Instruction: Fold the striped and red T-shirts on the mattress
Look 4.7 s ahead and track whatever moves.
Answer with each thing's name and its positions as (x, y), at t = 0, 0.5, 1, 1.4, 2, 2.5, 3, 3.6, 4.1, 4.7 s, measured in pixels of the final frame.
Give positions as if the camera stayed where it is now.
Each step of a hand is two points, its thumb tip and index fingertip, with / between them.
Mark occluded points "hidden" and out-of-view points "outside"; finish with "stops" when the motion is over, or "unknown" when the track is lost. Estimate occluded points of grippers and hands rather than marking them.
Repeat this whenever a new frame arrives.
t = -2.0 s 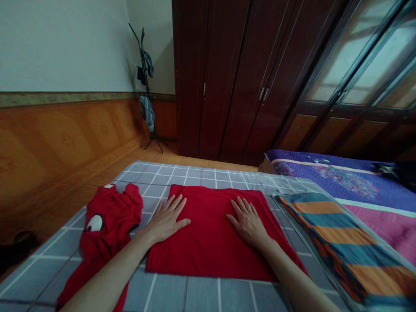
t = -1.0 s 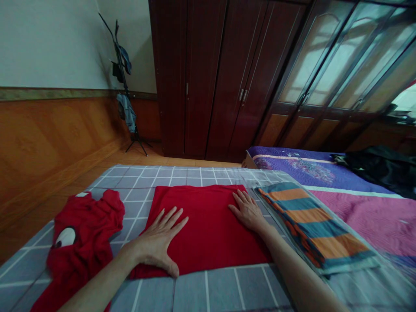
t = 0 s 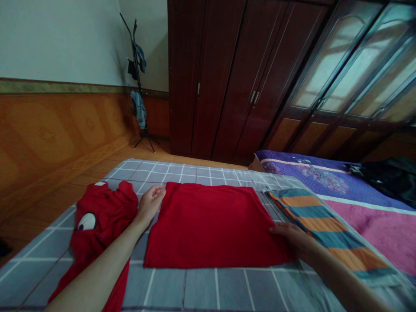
plain red folded T-shirt: (213, 224) (203, 223) (188, 216) (187, 214) (185, 220) (186, 220) (188, 217) stops
left hand: (167, 190)/(164, 187) (161, 189)/(160, 187) (167, 190)/(166, 190) (169, 199)/(169, 190) (169, 199)/(171, 191) (169, 203)/(168, 202) (155, 247)/(157, 250) (147, 242)/(145, 248) (152, 241)/(152, 241) (155, 235)/(156, 239)
right hand: (268, 230)/(270, 234) (246, 208)/(245, 205) (164, 227)/(160, 218) (165, 255)/(159, 229) (219, 250)/(212, 258) (206, 263)/(200, 268) (189, 261)/(190, 267) (190, 260)/(191, 267) (170, 266)/(165, 265) (174, 238)/(172, 247)

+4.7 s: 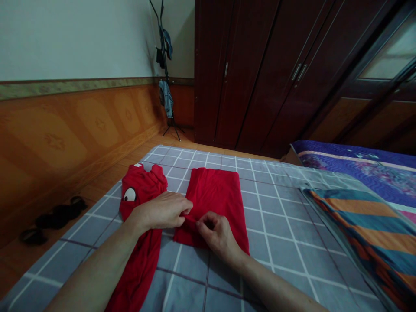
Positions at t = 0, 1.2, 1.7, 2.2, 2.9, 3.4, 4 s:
left hand: (182, 216)/(183, 219) (201, 179)/(196, 181) (190, 178)/(190, 178) (198, 175)/(201, 168) (216, 190)/(213, 175) (217, 201)/(214, 181) (221, 209)/(210, 179)
right hand: (200, 222)/(198, 229) (185, 259)/(183, 257) (178, 258)/(187, 254) (177, 256)/(188, 254) (175, 258)/(186, 254) (204, 208)/(209, 185) (215, 188)/(215, 176)

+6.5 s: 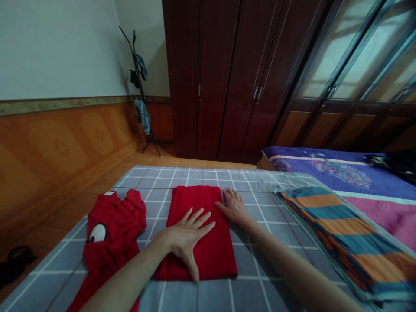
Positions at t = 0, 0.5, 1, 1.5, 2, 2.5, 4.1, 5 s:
plain red folded T-shirt: (196, 227) (195, 233) (215, 246) (316, 269) (369, 238) (358, 244) (347, 237) (347, 237)
red T-shirt with cartoon eyes: (110, 243) (110, 243) (110, 243) (110, 243) hidden hidden (128, 249) (227, 240)
left hand: (198, 286)/(215, 221) (185, 196)/(175, 189) (199, 205)/(197, 201) (274, 221)/(270, 214) (338, 194)/(327, 189) (323, 206)/(318, 189) (134, 214)/(138, 206) (215, 241)/(216, 207)
right hand: (218, 204)/(223, 194) (224, 257)/(221, 243) (255, 271)/(241, 254) (402, 300)/(350, 263) outside outside (305, 201)/(316, 194) (307, 201)/(316, 194)

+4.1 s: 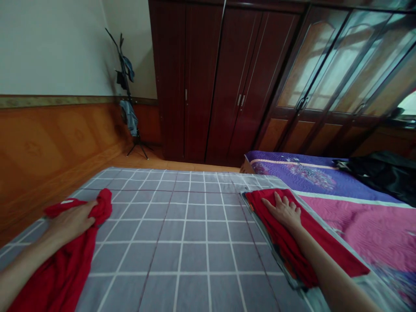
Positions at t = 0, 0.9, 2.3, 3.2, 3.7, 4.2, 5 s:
red T-shirt with cartoon eyes: (65, 247) (164, 233) (167, 199) (172, 197) (171, 196) (147, 165) (134, 176)
left hand: (92, 215)/(99, 207) (171, 239)/(178, 206) (170, 210)/(171, 199) (161, 202)/(163, 192) (163, 199)/(165, 198) (132, 157)/(133, 164) (120, 151)/(122, 160)
right hand: (265, 199)/(276, 193) (266, 200)/(276, 194) (193, 208)/(196, 199) (213, 192)/(212, 196) (198, 213)/(212, 191) (232, 178)/(224, 177) (195, 219)/(195, 223)

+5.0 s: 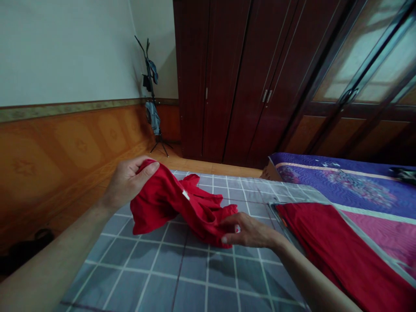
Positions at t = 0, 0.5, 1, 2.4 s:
red T-shirt with cartoon eyes: (184, 206) (184, 210) (184, 208) (190, 224)
left hand: (158, 165)/(158, 172) (158, 170)/(158, 176) (144, 170)/(144, 177) (155, 216)/(155, 220)
right hand: (224, 234)/(224, 238) (221, 229)/(215, 226) (242, 205)/(242, 215) (238, 222)/(237, 233)

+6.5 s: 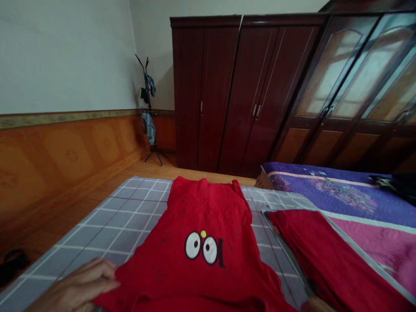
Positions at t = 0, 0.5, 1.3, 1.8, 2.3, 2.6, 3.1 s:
red T-shirt with cartoon eyes: (208, 211) (203, 254) (204, 238) stops

